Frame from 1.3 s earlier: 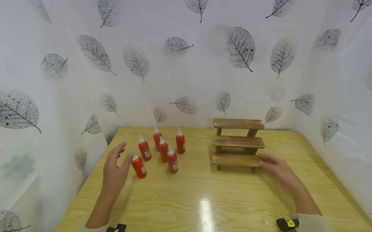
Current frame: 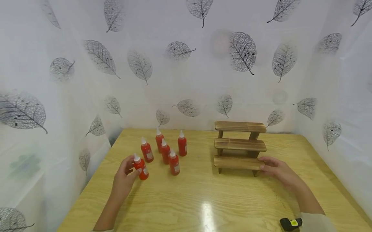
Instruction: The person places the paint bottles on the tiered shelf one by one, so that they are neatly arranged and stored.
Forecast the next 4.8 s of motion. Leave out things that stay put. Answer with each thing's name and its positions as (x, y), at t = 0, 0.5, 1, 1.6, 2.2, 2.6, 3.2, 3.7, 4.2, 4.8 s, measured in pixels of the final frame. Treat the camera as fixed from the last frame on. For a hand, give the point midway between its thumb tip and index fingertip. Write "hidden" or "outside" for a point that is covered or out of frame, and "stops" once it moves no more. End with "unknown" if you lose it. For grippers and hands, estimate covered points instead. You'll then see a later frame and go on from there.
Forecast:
red paint bottle with white nozzle: (141, 168) (143, 167) (147, 149) (174, 130) (208, 119) (230, 115) (248, 115) (252, 114) stops
left hand: (137, 162) (140, 160) (144, 142) (173, 121) (209, 110) (231, 105) (251, 105) (256, 104) (246, 106) (192, 122)

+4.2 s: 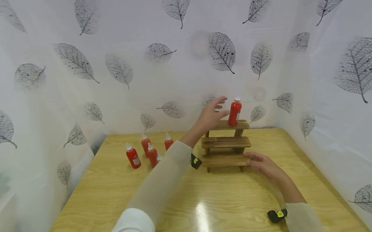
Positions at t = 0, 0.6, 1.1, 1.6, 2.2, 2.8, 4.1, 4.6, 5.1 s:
red paint bottle with white nozzle: (133, 157) (133, 157) (133, 157) (133, 157) (133, 158) (128, 151) (172, 118) (201, 113) (214, 110)
left hand: (228, 104) (176, 124) (136, 137) (126, 148) (130, 152) (124, 145) (171, 110) (201, 105) (215, 102)

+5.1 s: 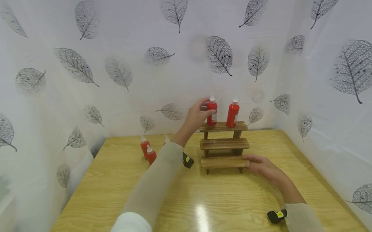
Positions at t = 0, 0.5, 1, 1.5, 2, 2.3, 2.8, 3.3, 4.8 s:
red paint bottle with white nozzle: (212, 111) (219, 114) stops
red paint bottle with white nozzle: (160, 169) (160, 169) (160, 169) (160, 169) (160, 169) (160, 169) (160, 169) (161, 169) (171, 164)
left hand: (213, 104) (221, 106) (218, 105) (201, 111) (178, 125) (165, 136) (156, 153) (158, 163) (170, 158)

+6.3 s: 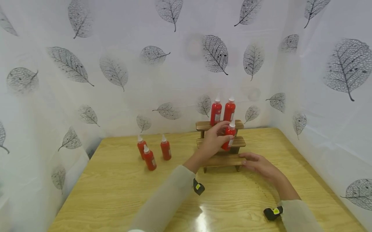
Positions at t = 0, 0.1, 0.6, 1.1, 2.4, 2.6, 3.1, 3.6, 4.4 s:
left hand: (232, 130) (234, 128) (235, 124) (234, 124) (171, 144) (159, 146) (146, 146) (146, 151) (148, 154)

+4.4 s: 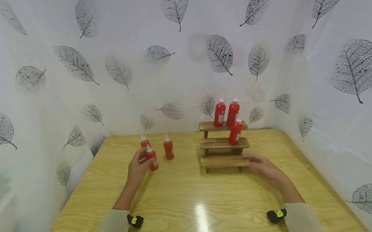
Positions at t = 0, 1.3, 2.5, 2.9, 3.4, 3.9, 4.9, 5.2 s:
red paint bottle with white nozzle: (152, 159) (189, 144) (217, 133) stops
left hand: (151, 153) (192, 138) (220, 125) (220, 124) (219, 123) (200, 128) (165, 140) (166, 142)

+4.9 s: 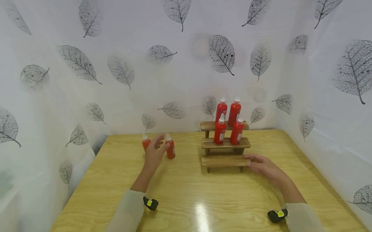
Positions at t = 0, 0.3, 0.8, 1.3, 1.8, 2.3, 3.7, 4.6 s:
red paint bottle with white nozzle: (170, 148) (170, 148) (171, 147) (174, 147) (196, 146) (227, 151) (239, 150) (239, 150)
left hand: (166, 139) (167, 141) (170, 142) (175, 141) (197, 140) (230, 143) (219, 145) (142, 141)

